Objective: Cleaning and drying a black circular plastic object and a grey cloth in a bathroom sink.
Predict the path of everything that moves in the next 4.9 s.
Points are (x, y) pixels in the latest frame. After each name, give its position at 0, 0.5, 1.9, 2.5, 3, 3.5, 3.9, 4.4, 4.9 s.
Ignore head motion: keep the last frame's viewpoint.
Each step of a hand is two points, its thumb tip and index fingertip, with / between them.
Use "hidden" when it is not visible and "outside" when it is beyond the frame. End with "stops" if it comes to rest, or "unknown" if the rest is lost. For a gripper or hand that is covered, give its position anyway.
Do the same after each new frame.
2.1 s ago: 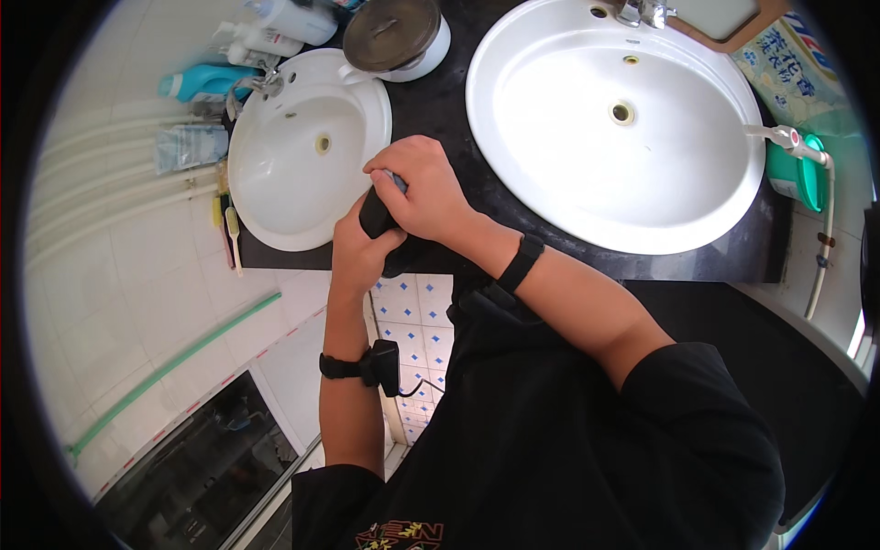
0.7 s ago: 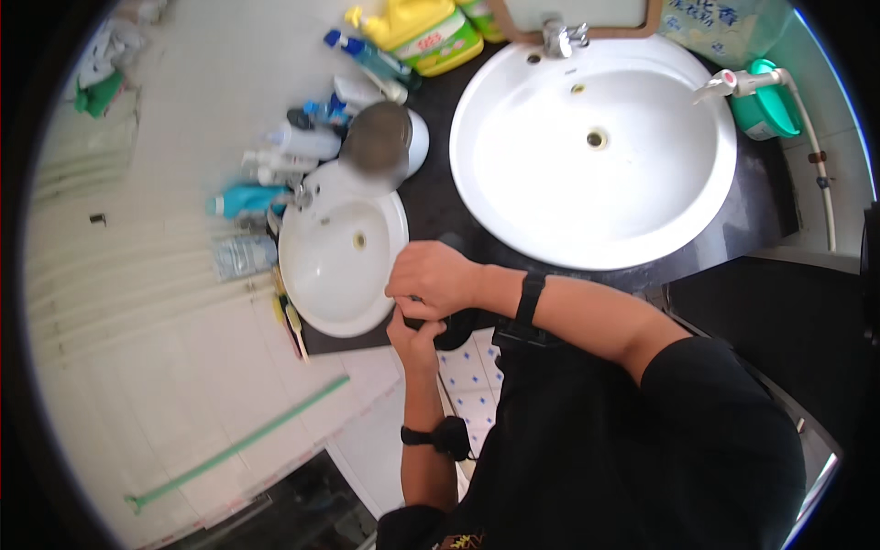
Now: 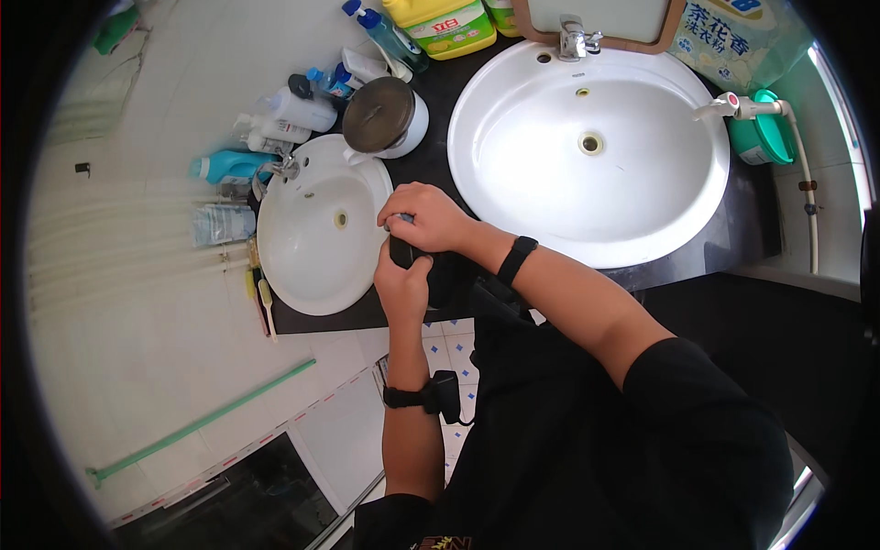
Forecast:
black round weight plate: (419, 264) (419, 264) (405, 276) (414, 277) (413, 295) (394, 260) (388, 264) (389, 259) (390, 247)
grey cloth: (399, 220) (444, 229) (406, 233) (423, 227) (389, 256) (438, 233) (431, 216) (422, 190) (499, 215)
left hand: (425, 259)/(406, 236) (411, 258)/(401, 239) (394, 262)/(418, 260) (396, 266)/(417, 266) (389, 291)/(400, 268) (317, 289)/(346, 251) (318, 288)/(349, 245) (314, 293)/(342, 253) (322, 282)/(345, 249)
right hand: (393, 225)/(387, 226) (417, 191)/(406, 203) (402, 235)/(393, 234) (419, 222)/(412, 227) (385, 250)/(381, 250) (418, 201)/(412, 195) (400, 220)/(385, 194) (439, 243)/(409, 219) (508, 207)/(486, 198)

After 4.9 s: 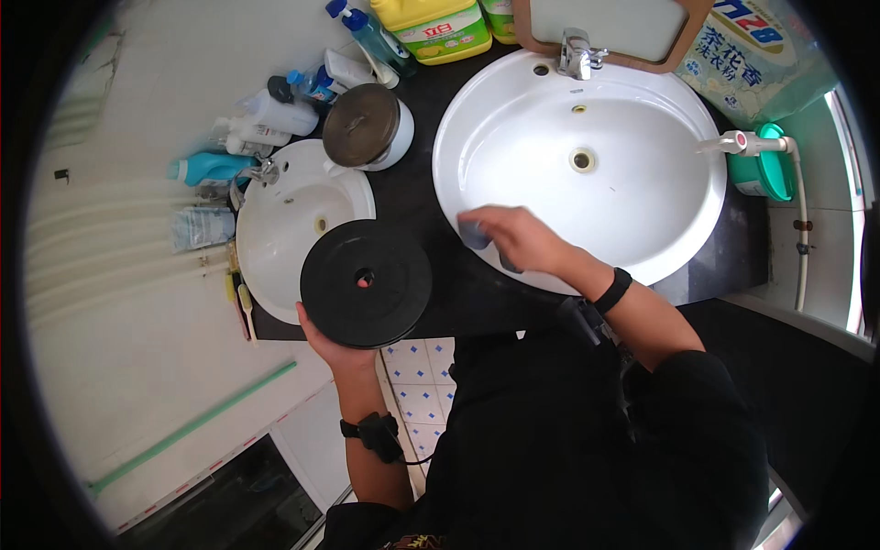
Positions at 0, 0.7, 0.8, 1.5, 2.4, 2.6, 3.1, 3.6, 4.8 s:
black round weight plate: (366, 282) (351, 245) (347, 247) (345, 279) (396, 276) (409, 250) stops
grey cloth: (480, 236) (601, 173) (600, 177) (651, 228) (635, 109) (611, 101) (597, 95) (604, 114) (567, 145)
left hand: (298, 303)/(322, 267) (308, 278)/(338, 257) (310, 275)/(339, 256) (348, 254)/(386, 238) (384, 281)/(390, 280) (377, 289)/(377, 292) (507, 128)/(519, 130) (563, 112)/(579, 117) (541, 113)/(552, 111)
right hand: (490, 229)/(467, 218) (614, 148)/(596, 138) (615, 152)/(599, 142) (672, 201)/(659, 184) (641, 82)/(634, 68) (606, 63)/(600, 46) (598, 61)/(586, 58) (593, 93)/(604, 81) (573, 125)/(577, 127)

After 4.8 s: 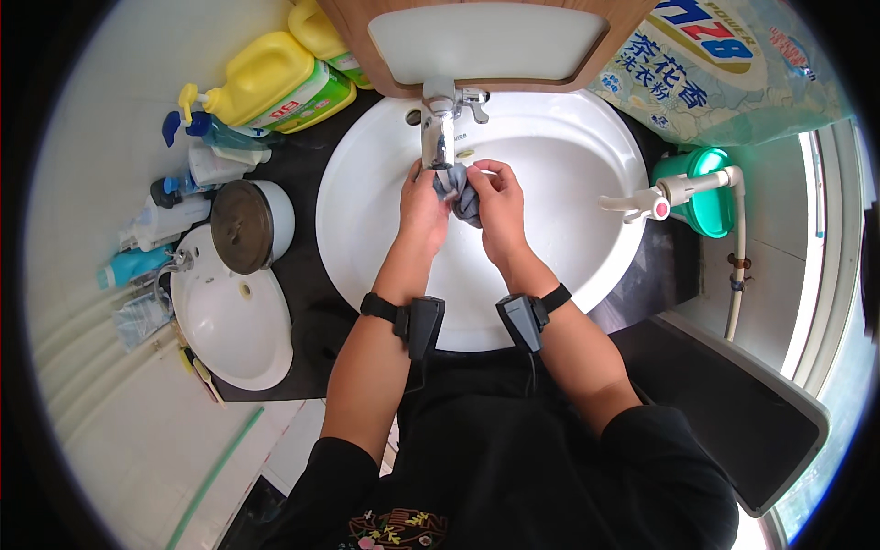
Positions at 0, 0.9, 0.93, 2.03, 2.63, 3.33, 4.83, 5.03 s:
grey cloth: (461, 192) hidden hidden (456, 211) (429, 197) (408, 198) (464, 211) (452, 220)
left hand: (427, 161)/(442, 152) (532, 232)/(550, 233) (529, 234)/(546, 237) (422, 169)/(436, 178) (395, 161)/(395, 147) (387, 177)/(373, 134) (431, 164)/(491, 157) (413, 171)/(480, 172)
right hand: (464, 173)/(472, 165) (528, 242)/(524, 218) (523, 242)/(520, 220) (463, 187)/(451, 190) (477, 229)/(472, 233) (438, 229)/(441, 211) (496, 212)/(477, 180) (474, 207)/(465, 184)

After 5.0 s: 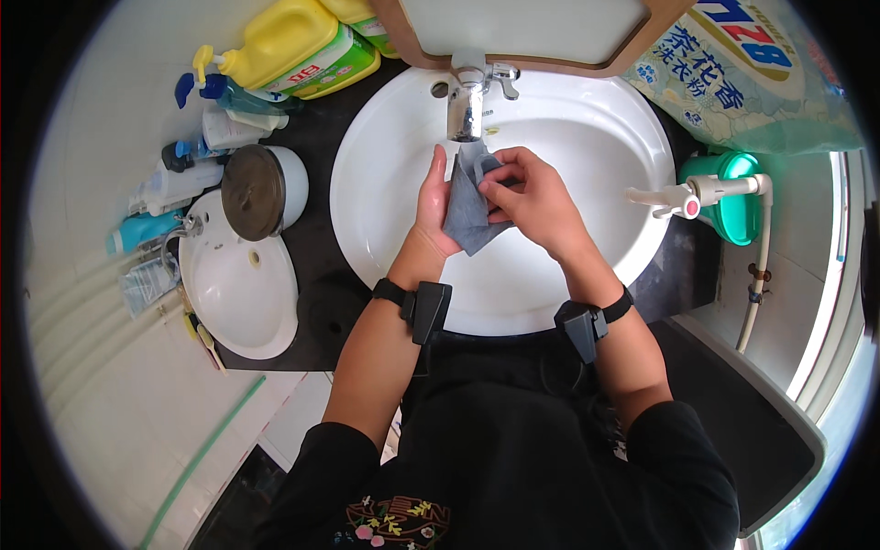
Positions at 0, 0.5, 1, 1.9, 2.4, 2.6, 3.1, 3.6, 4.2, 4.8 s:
grey cloth: (472, 201) (489, 196) (475, 174) (467, 180) (451, 188) (446, 189) (437, 193) (433, 195) (428, 198) (462, 179)
left hand: (434, 148)/(503, 153) (441, 160)/(504, 149) (438, 161)/(487, 133) (429, 158)/(492, 132) (403, 166)/(465, 138) (394, 168)/(456, 140) (383, 171)/(449, 144) (376, 175)/(440, 146) (372, 176)/(432, 148) (433, 140)/(469, 139)
right hand: (495, 188)/(488, 165) (496, 203)/(506, 166) (467, 204)/(454, 177) (487, 197)/(475, 169) (485, 158)/(484, 144) (485, 149)/(478, 149) (508, 145)/(497, 152) (483, 154)/(480, 158) (492, 146)/(490, 150) (509, 105)/(504, 77)

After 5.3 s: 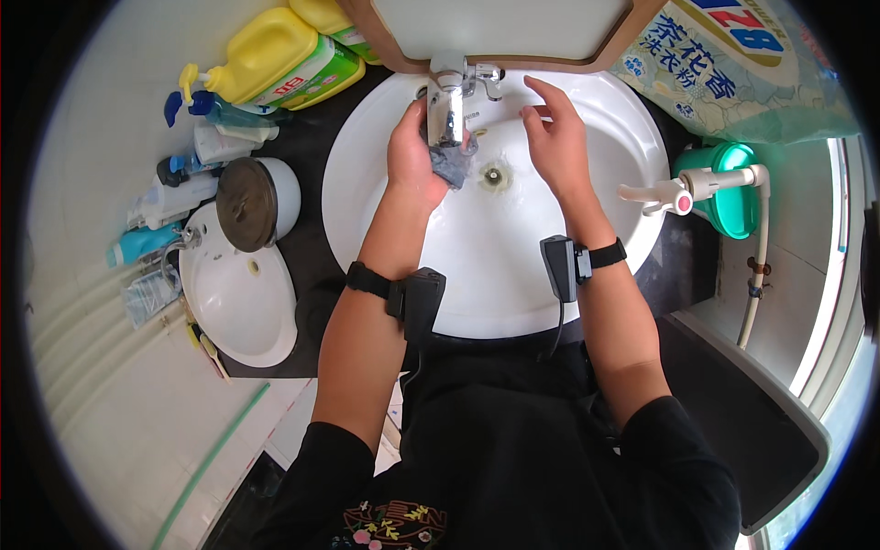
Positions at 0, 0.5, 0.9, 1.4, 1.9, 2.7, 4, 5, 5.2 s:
grey cloth: (452, 161) (457, 187) (448, 242) (469, 211) (461, 237) (455, 210) (454, 241) (428, 282) (386, 317)
left hand: (425, 99)/(451, 103) (439, 146)/(457, 158) (446, 212)/(462, 191) (455, 186)/(460, 178) (483, 223)/(508, 212) (455, 209)/(448, 218) (444, 241)/(433, 221) (397, 295)/(402, 274) (352, 316)/(366, 307)
right hand: (522, 110)/(521, 80) (491, 104)/(492, 70) (491, 84)/(498, 69) (456, 210)/(461, 170) (420, 226)/(431, 214) (465, 193)/(449, 192) (462, 211)/(447, 231) (442, 244)/(436, 246) (383, 285)/(384, 284)

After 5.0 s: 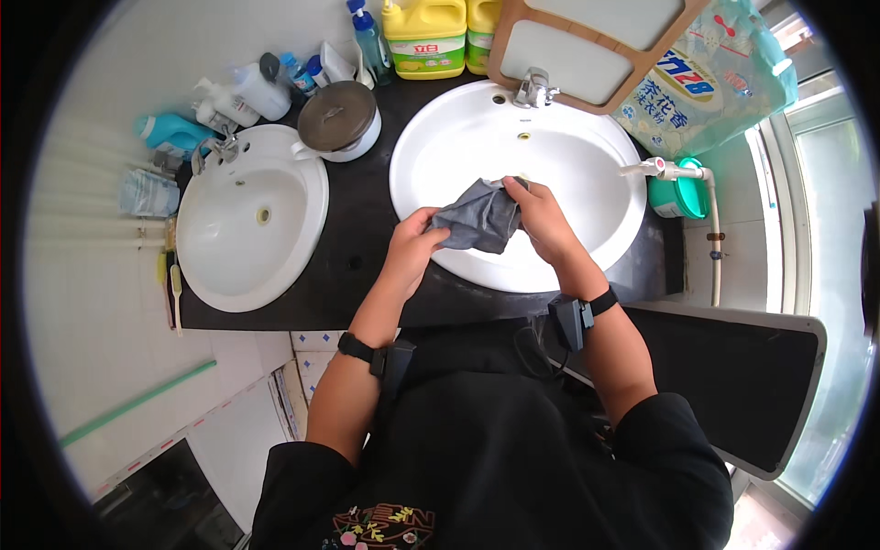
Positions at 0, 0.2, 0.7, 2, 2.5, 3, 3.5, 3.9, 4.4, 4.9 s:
grey cloth: (477, 217) (439, 231) (394, 271) (352, 273) (351, 272) (348, 279) (357, 273) (360, 277) (365, 284) (351, 270)
left hand: (446, 224)/(451, 213) (406, 225)/(417, 226) (371, 257)/(372, 253) (327, 287)/(319, 277) (329, 289)/(320, 280) (331, 300)/(319, 294) (331, 291)/(321, 281) (313, 268)/(313, 241) (327, 266)/(341, 255) (321, 261)/(326, 242)
right hand: (505, 178)/(490, 191) (462, 185)/(448, 201) (385, 265)/(387, 231) (382, 257)/(385, 253) (380, 257)/(377, 254) (386, 267)/(380, 260) (388, 242)/(387, 236) (381, 228)/(378, 221) (372, 256)/(366, 254) (369, 248)/(360, 253)

